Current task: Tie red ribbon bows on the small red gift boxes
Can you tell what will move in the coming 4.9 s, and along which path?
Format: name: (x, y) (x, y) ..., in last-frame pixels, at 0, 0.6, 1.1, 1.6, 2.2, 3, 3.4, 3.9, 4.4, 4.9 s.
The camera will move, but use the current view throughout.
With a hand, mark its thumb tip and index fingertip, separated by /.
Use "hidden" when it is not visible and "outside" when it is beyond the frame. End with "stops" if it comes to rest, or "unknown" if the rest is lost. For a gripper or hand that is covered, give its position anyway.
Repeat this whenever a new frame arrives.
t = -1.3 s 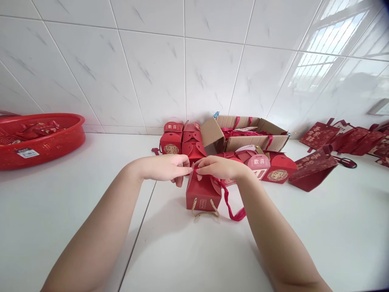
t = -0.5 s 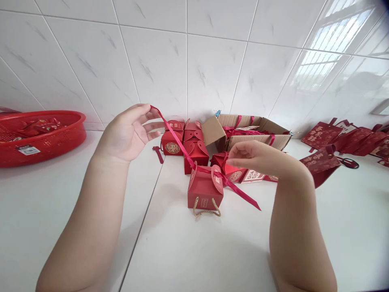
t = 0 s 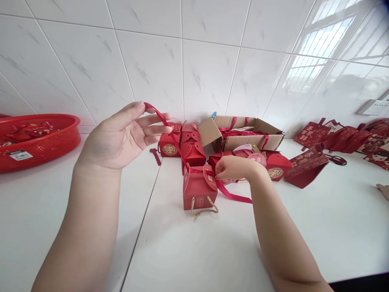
red satin ribbon: (196, 170) (197, 171) (197, 163) (200, 151) (201, 149) (208, 147) (219, 131) (222, 138) (213, 142) (214, 136)
left hand: (145, 103)/(151, 112) (147, 102)/(155, 108) (183, 116)/(186, 107) (197, 99)/(189, 86) (195, 94)/(185, 88) (210, 98)/(198, 89) (234, 115)/(222, 102) (226, 135)/(232, 134) (206, 133)/(212, 123) (209, 132)/(212, 115)
right hand: (220, 181)/(225, 180) (229, 158)/(221, 156) (238, 125)/(240, 142) (238, 109)/(232, 120) (226, 112)/(220, 119) (236, 108)/(228, 116) (231, 116)/(217, 122) (239, 108)/(222, 123) (228, 137)/(220, 144) (229, 128)/(222, 134)

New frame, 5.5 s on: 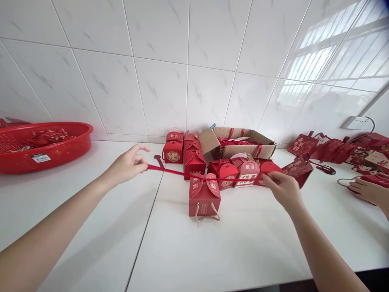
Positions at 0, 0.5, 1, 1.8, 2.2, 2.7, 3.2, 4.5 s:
red gift box with rope handle: (204, 196) (204, 196) (204, 195) (206, 195) (207, 196) (207, 195) (207, 196) (197, 193)
left hand: (154, 166)/(152, 155) (146, 182)/(149, 170) (163, 179)/(167, 170) (203, 186)/(199, 182) (205, 188)/(200, 184) (200, 184)/(197, 180) (201, 185)/(197, 188) (197, 177)/(180, 176)
right hand: (260, 175)/(266, 185) (265, 191)/(268, 200) (257, 179)/(257, 172) (211, 192)/(213, 183) (212, 193)/(214, 183) (220, 189)/(223, 184) (220, 184)/(225, 185) (209, 177)/(225, 184)

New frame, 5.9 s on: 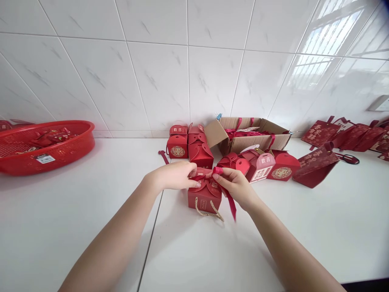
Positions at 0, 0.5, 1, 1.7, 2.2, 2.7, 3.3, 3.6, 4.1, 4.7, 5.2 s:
red gift box with rope handle: (204, 194) (209, 200) (209, 201) (209, 202) (206, 201) (205, 200) (205, 201) (205, 201) (206, 202) (209, 205) (208, 206)
red satin ribbon: (210, 176) (212, 186) (215, 185) (214, 184) (214, 184) (214, 183) (215, 181) (216, 181) (213, 183) (213, 184) (211, 187)
left hand: (200, 185)/(192, 181) (210, 172)/(213, 179) (214, 167)/(205, 173) (209, 177)/(210, 171) (211, 178)/(216, 167) (209, 180)/(218, 166) (208, 179)/(207, 176) (212, 183)/(208, 187) (205, 183)/(207, 187) (204, 186)/(205, 189) (202, 187)/(203, 188)
right hand: (213, 174)/(209, 178) (211, 184)/(212, 192) (210, 180)/(209, 188) (211, 181)/(212, 175) (212, 181)/(209, 181) (214, 181)/(209, 179) (215, 176)/(218, 175) (214, 175)/(218, 173) (226, 181)/(219, 170) (225, 186)/(223, 185) (223, 183)/(213, 182)

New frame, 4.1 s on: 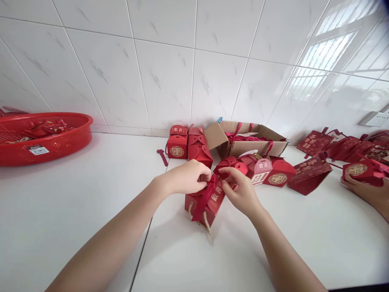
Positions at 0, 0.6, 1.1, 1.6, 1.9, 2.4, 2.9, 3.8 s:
red satin ribbon: (212, 184) (213, 185) (210, 189) (208, 191) (207, 193) (203, 194) (204, 199) (206, 198)
left hand: (204, 184)/(206, 188) (203, 187)/(204, 190) (201, 188)/(202, 189) (201, 187)/(199, 187) (196, 187)/(194, 188) (197, 182)/(200, 186) (198, 183)/(200, 183) (207, 193)/(208, 192)
right hand: (224, 184)/(219, 172) (224, 188)/(222, 187) (222, 185)/(213, 184) (221, 185)/(207, 193) (232, 193)/(208, 197) (229, 199)/(201, 199) (233, 200)/(205, 205) (231, 201)/(206, 205)

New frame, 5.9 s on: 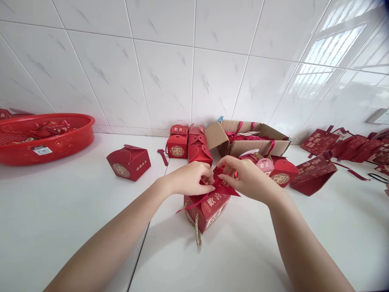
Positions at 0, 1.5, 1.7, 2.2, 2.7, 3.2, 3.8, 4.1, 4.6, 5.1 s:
red gift box with rope handle: (206, 206) (208, 203) (208, 204) (207, 205) (206, 206) (205, 205) (207, 202) (208, 197) (215, 195) (216, 198)
red satin ribbon: (214, 187) (209, 188) (209, 188) (210, 187) (208, 190) (204, 192) (206, 188) (207, 188) (212, 186) (213, 188)
left hand: (215, 189)/(210, 190) (205, 177)/(198, 182) (205, 187)/(198, 186) (210, 182)/(211, 171) (205, 183)/(208, 173) (200, 179)/(201, 181) (200, 175)/(202, 180) (202, 175)/(201, 179) (201, 175)/(199, 167) (186, 176)/(186, 162)
right hand: (222, 176)/(220, 172) (221, 173)/(217, 170) (219, 178)/(214, 174) (218, 180)/(214, 176) (221, 189)/(210, 191) (222, 194)/(216, 205) (224, 196)/(230, 196) (226, 195)/(233, 198) (230, 188)/(213, 190) (245, 199)/(212, 172)

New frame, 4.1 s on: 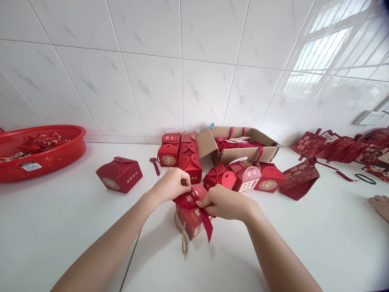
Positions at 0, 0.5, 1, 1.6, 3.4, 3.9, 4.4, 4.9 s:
red gift box with rope handle: (194, 213) (200, 210) (202, 213) (191, 226) (371, 233) stops
red satin ribbon: (193, 203) (198, 201) (199, 203) (194, 214) (383, 219) stops
red petal-top gift box with gold lettering: (120, 174) (120, 174) (120, 174) (120, 174) hidden (142, 181) (156, 190) (159, 191)
left hand: (190, 188)/(189, 192) (189, 188)/(188, 179) (174, 190)/(176, 175) (162, 199)/(165, 186) unknown
right hand: (212, 209)/(217, 212) (215, 202)/(199, 205) (229, 212)/(198, 186) (204, 245)/(217, 200) unknown

